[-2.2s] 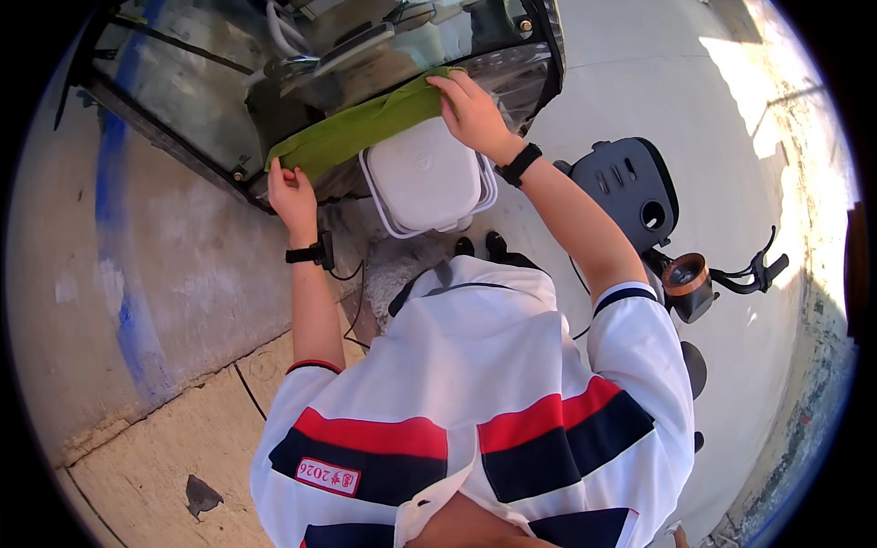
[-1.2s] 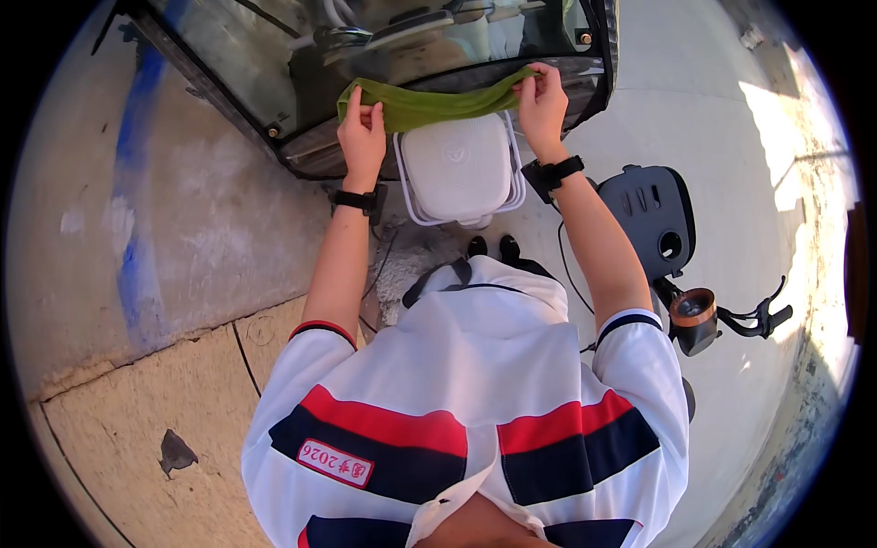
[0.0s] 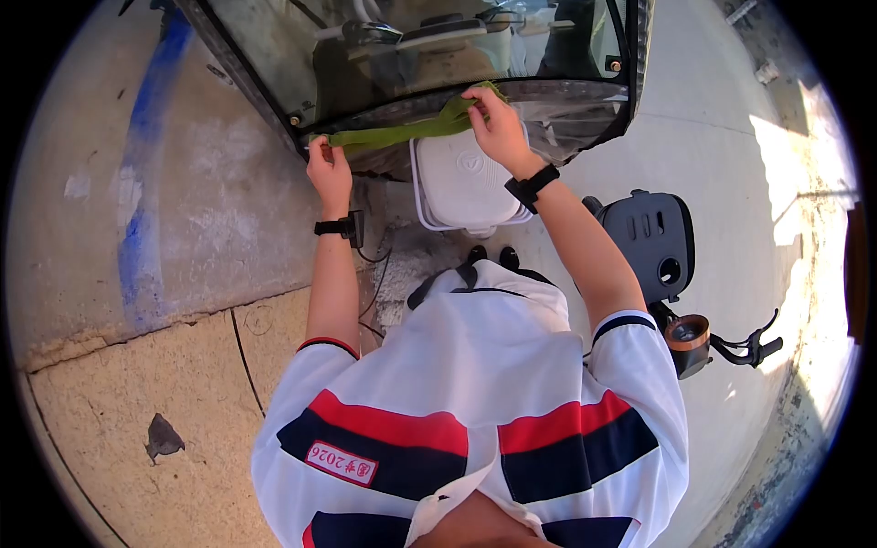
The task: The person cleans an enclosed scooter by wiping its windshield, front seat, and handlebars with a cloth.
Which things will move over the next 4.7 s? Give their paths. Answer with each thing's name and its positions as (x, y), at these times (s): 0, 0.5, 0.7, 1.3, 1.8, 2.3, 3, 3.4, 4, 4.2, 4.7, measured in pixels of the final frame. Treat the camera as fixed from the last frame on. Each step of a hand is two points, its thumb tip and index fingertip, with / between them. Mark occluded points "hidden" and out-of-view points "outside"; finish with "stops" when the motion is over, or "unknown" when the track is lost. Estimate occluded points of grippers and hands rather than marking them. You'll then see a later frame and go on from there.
green cloth: (422, 127) (429, 130) (461, 128) (495, 119) (384, 138) (356, 147) (346, 145) (343, 146) (350, 152) (353, 155) (360, 155)
left hand: (335, 141)/(327, 138) (368, 134)/(361, 123) (419, 118)/(418, 105) (461, 123)/(460, 107) (356, 147)/(348, 134) (338, 157)/(321, 143) (297, 151)/(267, 153) (287, 126)/(263, 122) (299, 154)/(294, 146) (303, 162)/(300, 154) (310, 176)/(305, 174)
right hand: (471, 109)/(467, 95) (484, 113)/(479, 98) (521, 107)/(520, 92) (539, 116)/(536, 95) (427, 136)/(407, 119) (402, 144)/(375, 128) (425, 132)/(407, 113) (414, 132)/(395, 115) (399, 138)/(380, 124) (404, 139)/(383, 126) (421, 136)/(400, 123)

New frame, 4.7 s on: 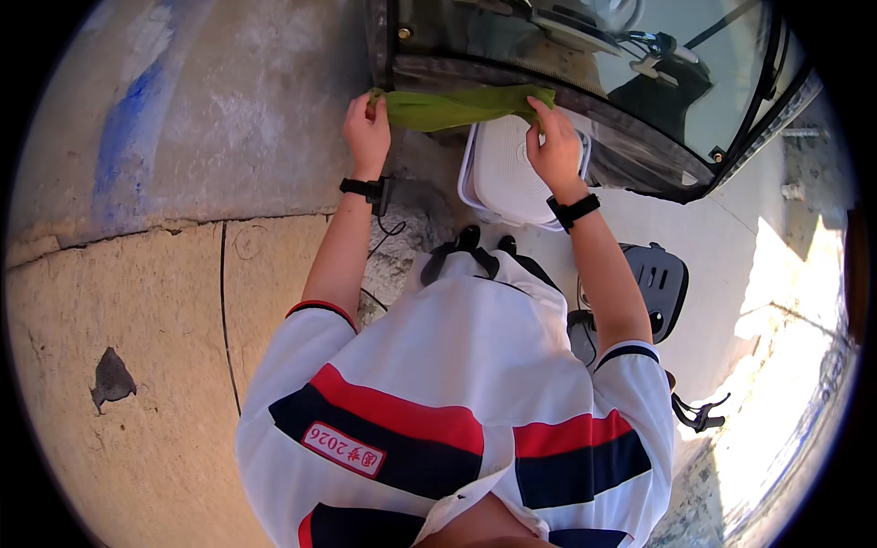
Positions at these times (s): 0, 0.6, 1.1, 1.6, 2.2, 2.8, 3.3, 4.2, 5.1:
green cloth: (459, 105) (507, 103) (575, 125) (581, 125) (497, 104) (561, 125) (617, 149) (675, 193) (689, 203)
left hand: (381, 100)/(374, 96) (420, 75)/(411, 72) (498, 91)/(492, 81) (497, 90)/(490, 79) (417, 77)/(412, 70) (497, 93)/(500, 84) (562, 118)/(565, 105) (661, 176)/(674, 161) (681, 196)/(697, 184)
right hand: (538, 122)/(531, 100) (594, 136)/(595, 120) (652, 157)/(653, 148) (665, 159)/(668, 151) (569, 123)/(573, 111) (619, 148)/(629, 141) (665, 182)/(678, 179) (686, 220)/(698, 217) (695, 224)/(706, 220)

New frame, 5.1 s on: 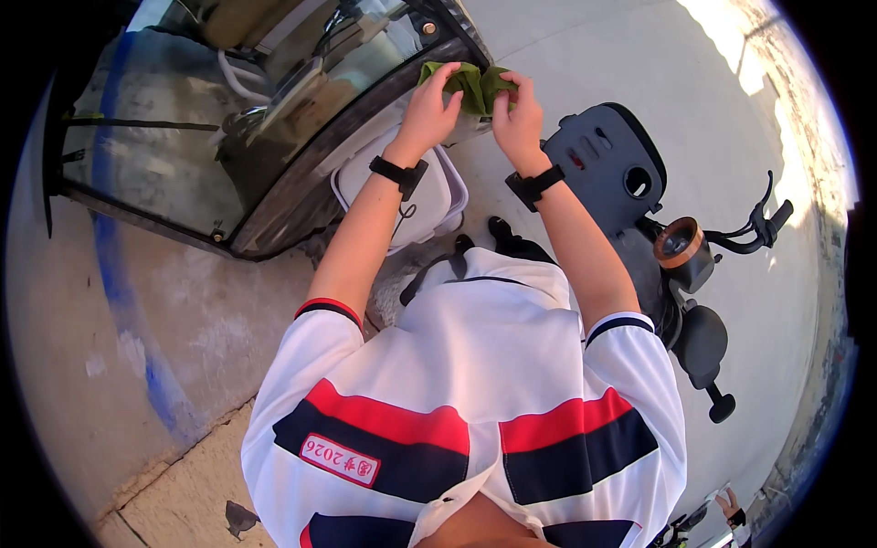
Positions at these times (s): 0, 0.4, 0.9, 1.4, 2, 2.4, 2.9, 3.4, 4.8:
green cloth: (471, 86) (428, 102) (389, 129) (384, 129) (368, 140) (325, 179) (313, 191) (393, 118) (269, 239)
left hand: (460, 92)/(457, 64) (386, 133)/(379, 107) (347, 160)/(338, 138) (334, 169)/(325, 148) (322, 178)/(312, 159) (287, 212)/(274, 197) (287, 214)/(274, 200) (346, 168)/(333, 141) (256, 253)/(239, 248)
right hand: (502, 91)/(505, 75) (471, 81)/(472, 55) (461, 121)/(459, 90) (452, 117)/(444, 83) (414, 129)/(408, 93) (367, 170)/(347, 141) (359, 180)/(334, 159) (452, 92)/(449, 59) (302, 221)/(270, 219)

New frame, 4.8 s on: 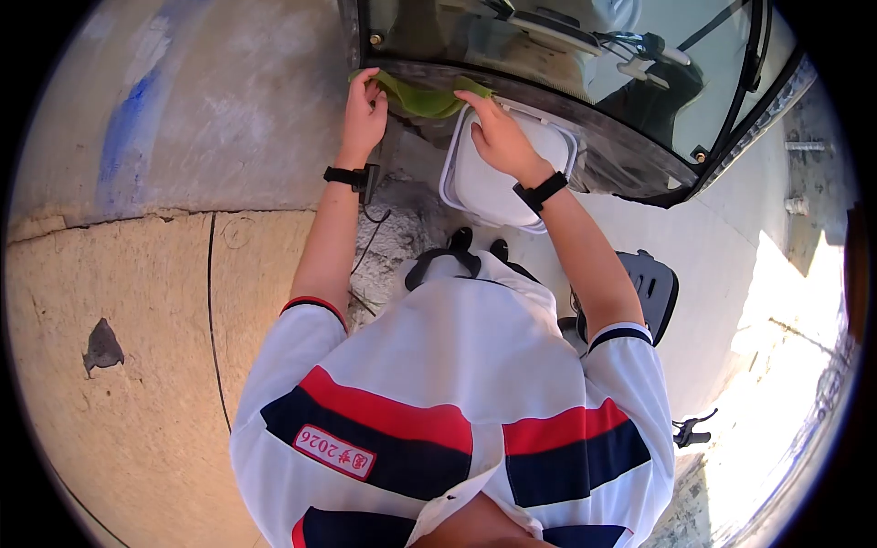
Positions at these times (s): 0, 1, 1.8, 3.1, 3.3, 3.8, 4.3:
green cloth: (422, 100) (568, 134) (620, 160) (441, 100) (476, 110) (516, 172) (497, 171)
left hand: (383, 92)/(375, 70) (551, 138)/(570, 118) (584, 159)/(609, 136) (415, 109)/(406, 74) (441, 115)/(437, 79) (441, 152)/(436, 148) (459, 176)/(452, 149)
right hand: (478, 128)/(461, 94) (586, 158)/(590, 134) (632, 181)/(659, 157) (482, 131)/(471, 92) (522, 139)/(516, 109) (580, 186)/(585, 183) (534, 178)/(553, 161)

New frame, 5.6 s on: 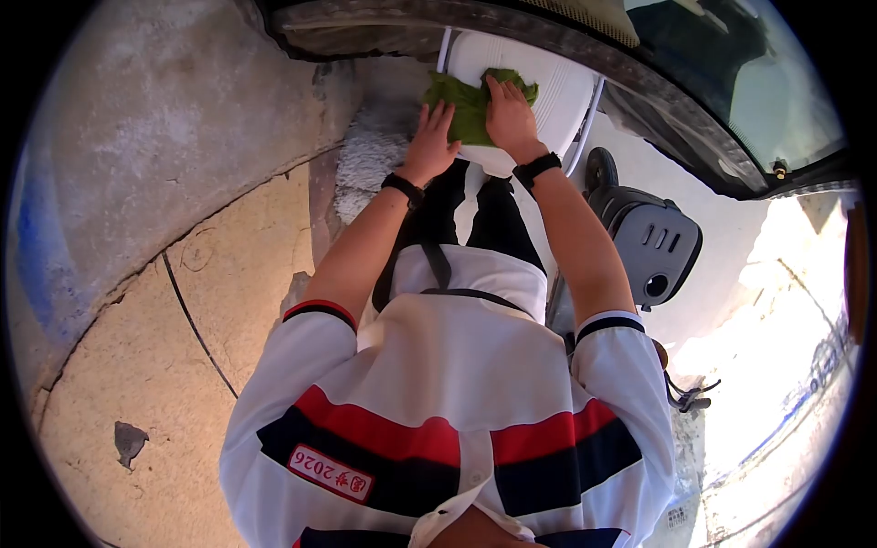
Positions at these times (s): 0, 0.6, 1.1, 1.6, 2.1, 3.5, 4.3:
green cloth: (471, 105) (481, 104) (507, 120) (505, 157) (486, 155) (505, 106) (494, 157)
left hand: (458, 142)/(450, 104) (460, 144)/(457, 106) (482, 147)/(489, 123) (457, 157)/(458, 140) (425, 138)/(420, 137) (487, 113)/(491, 74) (461, 168)/(465, 143)
right hand: (492, 104)/(491, 76) (497, 88)/(513, 58) (547, 135)/(572, 116) (545, 165)/(561, 140) (551, 138)/(551, 138) (505, 138)/(545, 103) (514, 182)/(513, 152)

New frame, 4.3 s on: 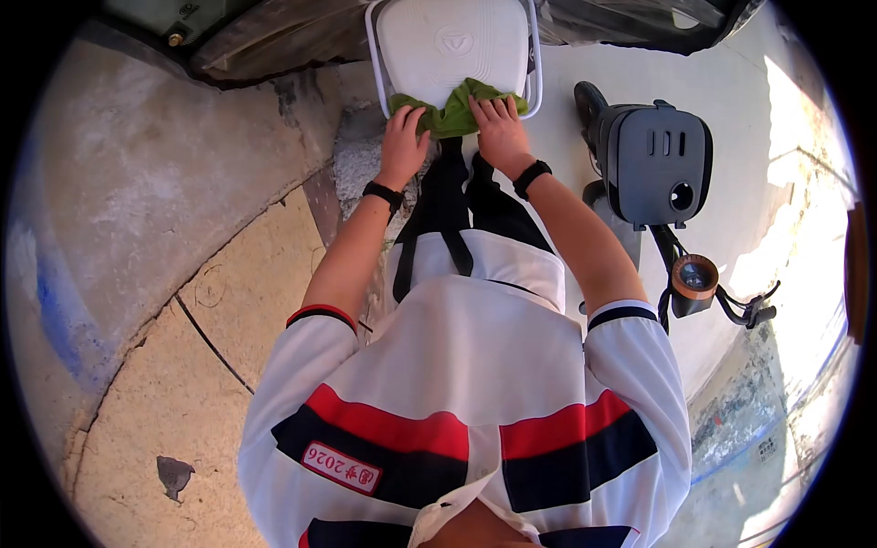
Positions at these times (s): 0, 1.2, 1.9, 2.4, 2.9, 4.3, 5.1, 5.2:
green cloth: (455, 112) (486, 102) (432, 171) (403, 233) (436, 352) (607, 421) (615, 378) (619, 378)
left hand: (428, 134)/(422, 109) (457, 126)/(469, 102) (395, 201)/(383, 194) (353, 279)/(339, 275) (359, 349)/(358, 343) (577, 421)/(580, 417) (591, 380)/(599, 375) (588, 385)/(597, 383)
right hand: (484, 129)/(470, 100) (529, 99)/(544, 72) (502, 137)/(503, 132) (479, 162)/(490, 169) (521, 338)/(528, 350) (641, 417)/(642, 418) (635, 377)/(638, 375) (645, 369)/(648, 366)

